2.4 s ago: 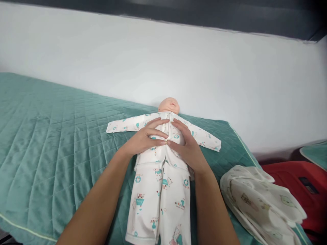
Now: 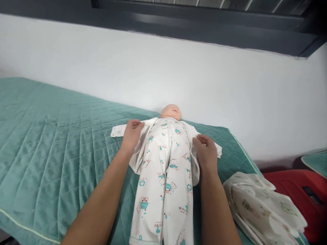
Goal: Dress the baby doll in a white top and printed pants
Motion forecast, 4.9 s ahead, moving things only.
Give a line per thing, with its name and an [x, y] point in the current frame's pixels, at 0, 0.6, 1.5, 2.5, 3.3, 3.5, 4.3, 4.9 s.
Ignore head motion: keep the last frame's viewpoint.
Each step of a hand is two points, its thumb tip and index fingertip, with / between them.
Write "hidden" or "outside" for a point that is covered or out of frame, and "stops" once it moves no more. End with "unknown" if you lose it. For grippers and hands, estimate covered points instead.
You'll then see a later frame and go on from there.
baby doll: [169, 136] [169, 136] [169, 136] [169, 136] [170, 133] [171, 135] [180, 135] [173, 135]

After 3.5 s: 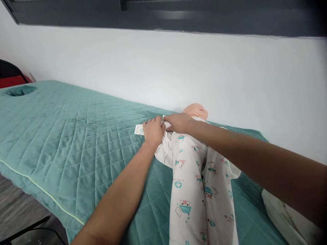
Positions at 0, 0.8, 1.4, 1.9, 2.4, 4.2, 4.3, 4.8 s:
baby doll: [197, 137] [212, 138] [203, 137] [202, 140] [202, 140] [177, 133] [176, 132] [173, 130]
white printed baby top: [165, 146] [171, 148] [167, 148] [169, 149] [244, 161] [234, 164] [234, 163] [227, 159]
left hand: [162, 124]/[161, 120] [156, 129]/[159, 127] [158, 129]/[160, 123] [158, 130]/[159, 124] [160, 131]/[159, 124] [226, 142]/[226, 141] [224, 142]/[225, 138] [220, 133]/[223, 130]
right hand: [168, 129]/[166, 123] [184, 122]/[180, 119] [181, 123]/[178, 120] [224, 141]/[218, 131] [234, 141]/[228, 133] [241, 144]/[235, 136] [242, 145]/[236, 137] [241, 146]/[233, 140]

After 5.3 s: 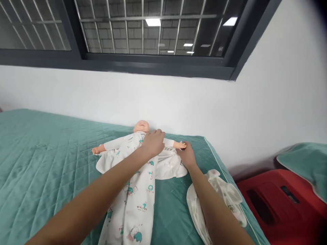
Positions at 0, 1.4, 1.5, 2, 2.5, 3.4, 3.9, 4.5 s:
baby doll: [135, 145] [149, 144] stops
printed baby pants: [133, 194] [133, 194] [133, 194] [131, 177] [129, 187] [130, 197] [129, 193] [131, 187]
left hand: [161, 142]/[162, 136] [136, 136]/[136, 133] [136, 137]/[137, 134] [135, 139]/[138, 142] [132, 146]/[132, 148] [118, 163]/[120, 157] [120, 157]/[124, 152] [121, 159]/[124, 155]

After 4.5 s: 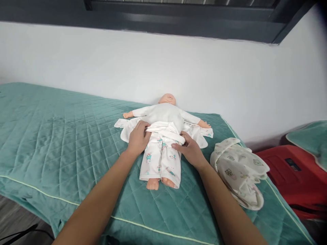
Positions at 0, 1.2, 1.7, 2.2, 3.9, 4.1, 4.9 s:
baby doll: [166, 118] [166, 118] [166, 118] [166, 118] [166, 118] [166, 118] [167, 125]
printed baby pants: [162, 155] [160, 161] [160, 164] [162, 176] outside [150, 226] [114, 153]
left hand: [148, 131]/[150, 127] [147, 146]/[150, 144] [154, 181]/[149, 158] [156, 194]/[154, 167] unknown
right hand: [173, 144]/[174, 136] [173, 162]/[173, 163] [177, 163]/[176, 161] [165, 203]/[172, 178] unknown

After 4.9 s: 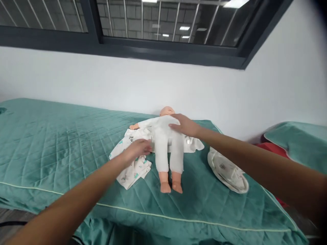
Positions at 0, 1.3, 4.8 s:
baby doll: [168, 133] [107, 119] [112, 118]
left hand: [155, 140]/[152, 143] [93, 120]/[96, 129] unknown
right hand: [169, 125]/[169, 116] [122, 107]/[127, 112] unknown

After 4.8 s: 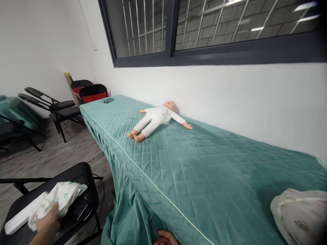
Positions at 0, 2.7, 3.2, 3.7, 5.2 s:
crumpled cream baby garment: [301, 216] [301, 216] [301, 216] [301, 216] [191, 154]

